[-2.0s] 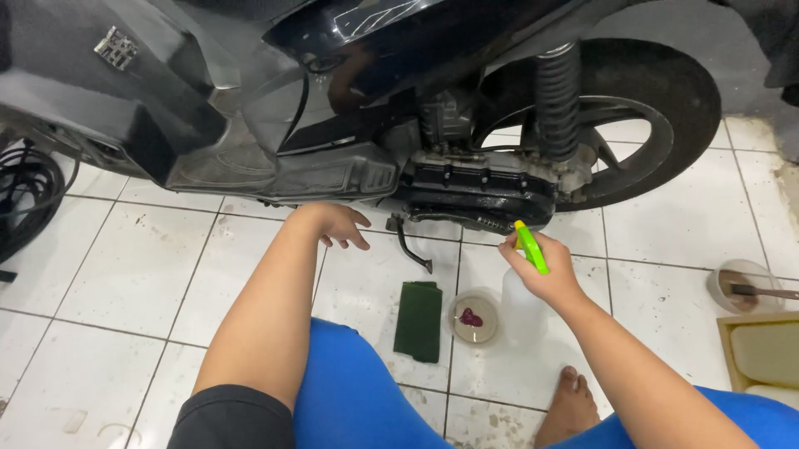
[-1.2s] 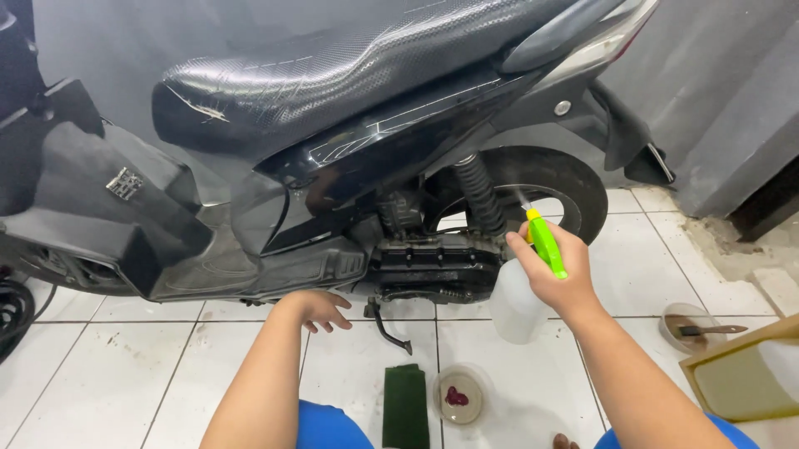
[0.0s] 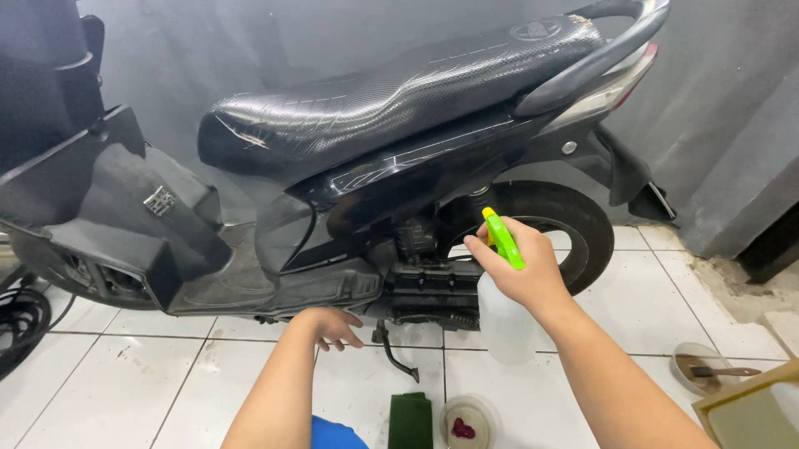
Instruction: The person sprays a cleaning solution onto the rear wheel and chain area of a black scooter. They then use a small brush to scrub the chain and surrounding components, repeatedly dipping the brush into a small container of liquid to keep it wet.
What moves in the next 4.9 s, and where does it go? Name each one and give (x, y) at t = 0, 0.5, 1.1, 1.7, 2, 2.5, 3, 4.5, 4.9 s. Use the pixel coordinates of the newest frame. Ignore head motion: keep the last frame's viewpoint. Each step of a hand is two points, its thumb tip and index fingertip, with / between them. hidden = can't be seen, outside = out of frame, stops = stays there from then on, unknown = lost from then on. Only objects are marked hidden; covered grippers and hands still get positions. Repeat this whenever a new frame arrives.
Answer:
translucent spray bottle with green trigger: (506, 297) (468, 297) (459, 316) (509, 300) (460, 319) (423, 343) (447, 329) (588, 289) (598, 292)
right hand: (470, 242)/(480, 238) (430, 242)/(436, 244) (418, 263)/(426, 265) (474, 244)/(484, 248) (414, 270)/(419, 274) (361, 307)/(372, 310) (416, 277)/(424, 287) (584, 212)/(593, 230) (596, 216)/(606, 235)

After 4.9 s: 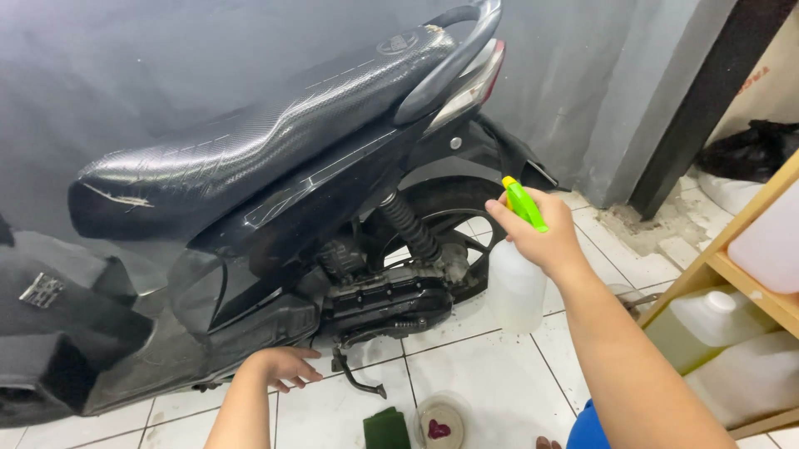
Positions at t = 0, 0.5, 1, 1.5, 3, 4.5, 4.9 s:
translucent spray bottle with green trigger: (517, 268) (509, 281) (484, 323) (480, 355) (469, 375) stops
small magenta scrubbing pad: (438, 429) (438, 429) (438, 429) (438, 429) (436, 423) (445, 419) (438, 388)
left hand: (320, 379)/(318, 357) (319, 381)/(317, 361) (327, 388)/(318, 366) (393, 426)/(385, 416) (425, 443)/(417, 426) (414, 432)/(402, 419) (410, 406)/(403, 393)
right hand: (490, 204)/(502, 219) (484, 229)/(494, 242) (481, 290)/(480, 289) (466, 340)/(478, 334) (448, 435)/(433, 421) (434, 413)/(439, 419) (439, 383)/(431, 386)

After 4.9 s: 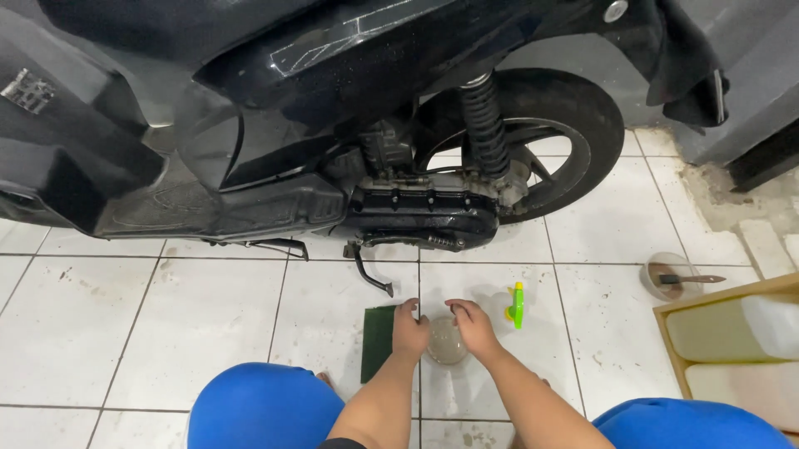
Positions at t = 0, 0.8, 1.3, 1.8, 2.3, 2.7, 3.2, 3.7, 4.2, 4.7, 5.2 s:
small magenta scrubbing pad: (454, 308) (472, 219) (479, 213) (477, 214) (486, 210) (485, 213) (484, 206) (492, 216) (482, 213) (479, 231) (469, 226)
left hand: (422, 317)/(417, 302) (401, 224)/(410, 217) (346, 197)/(347, 193) (348, 200)/(341, 199) stops
right hand: (457, 304)/(447, 303) (463, 221)/(468, 208) (475, 220)/(479, 208) (471, 224)/(476, 212) (482, 218)/(488, 207) (480, 221)/(485, 209) (478, 212)/(481, 201) (486, 222)/(490, 212) (475, 220)/(478, 210) (471, 239)/(474, 231) (463, 232)/(462, 224)

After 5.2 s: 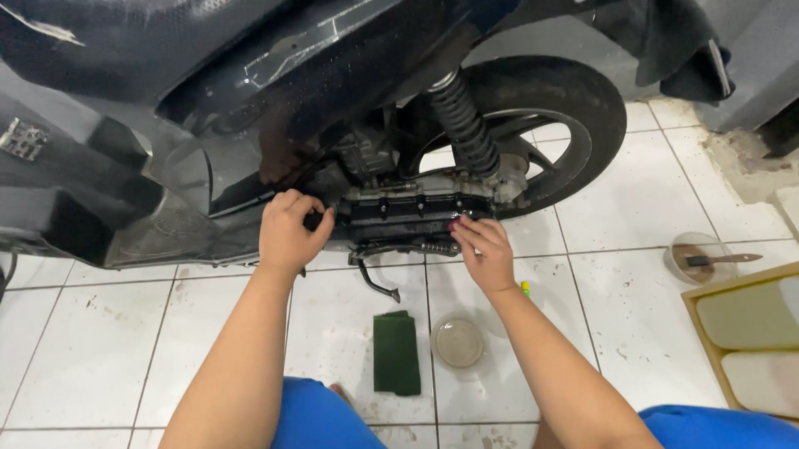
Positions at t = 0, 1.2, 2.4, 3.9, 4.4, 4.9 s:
small magenta scrubbing pad: (454, 227) (470, 225) (458, 218) (441, 205) (425, 214) (436, 207)
right hand: (454, 231)/(451, 223) (470, 231)/(472, 223) (461, 226)/(457, 217) (442, 209)/(438, 200) (425, 216)/(424, 208) (438, 208)/(436, 203)

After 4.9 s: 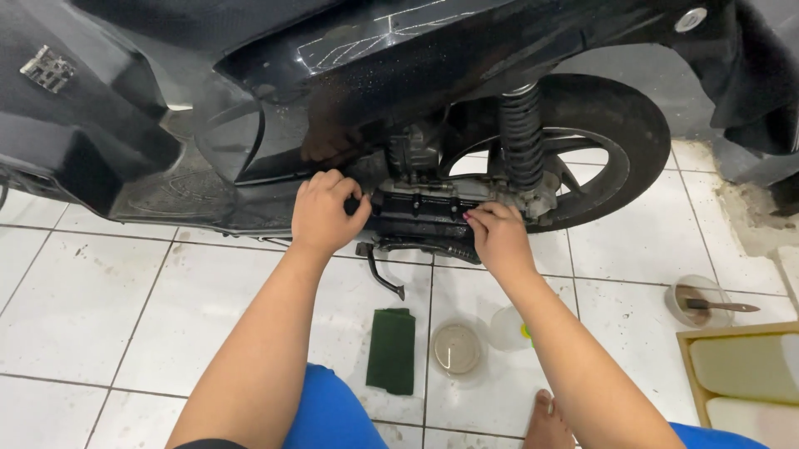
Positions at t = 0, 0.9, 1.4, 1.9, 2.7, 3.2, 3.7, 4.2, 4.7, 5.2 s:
small magenta scrubbing pad: (468, 216) (467, 219) (458, 235) (446, 230) (441, 234) (429, 224) (425, 218) (427, 212) (426, 216) (459, 215)
right hand: (471, 217)/(468, 212) (470, 220)/(468, 215) (461, 239)/(458, 237) (449, 237)/(444, 234) (447, 237)/(440, 236) (436, 229)/(427, 226) (429, 220)/(425, 216) (430, 212)/(426, 208) (429, 218)/(425, 214) (463, 221)/(459, 211)

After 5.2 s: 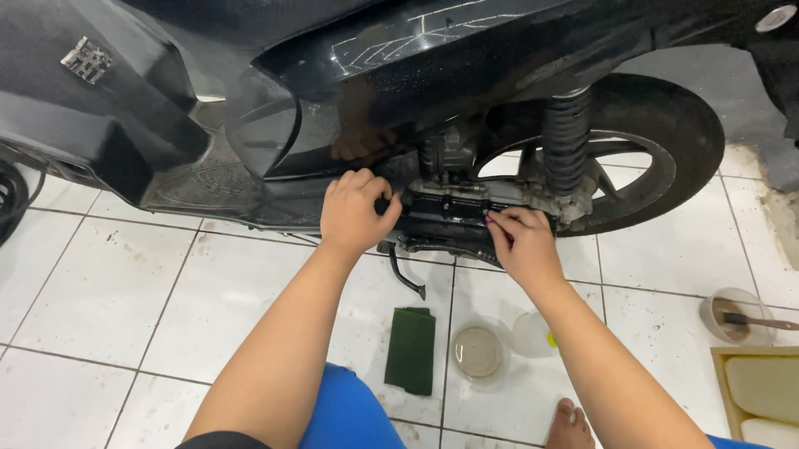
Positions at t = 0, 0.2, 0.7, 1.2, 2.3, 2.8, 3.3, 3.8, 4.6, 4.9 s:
small magenta scrubbing pad: (488, 218) (499, 215) (498, 211) (494, 214) (496, 215) (489, 220) (502, 219) (499, 229) (527, 228) (536, 222)
right hand: (493, 225)/(488, 214) (502, 216)/(499, 208) (500, 214)/(499, 209) (496, 214)/(492, 211) (501, 215)/(498, 213) (493, 224)/(489, 219) (504, 222)/(501, 218) (505, 233)/(499, 227) (532, 232)/(530, 225) (540, 225)/(538, 218)

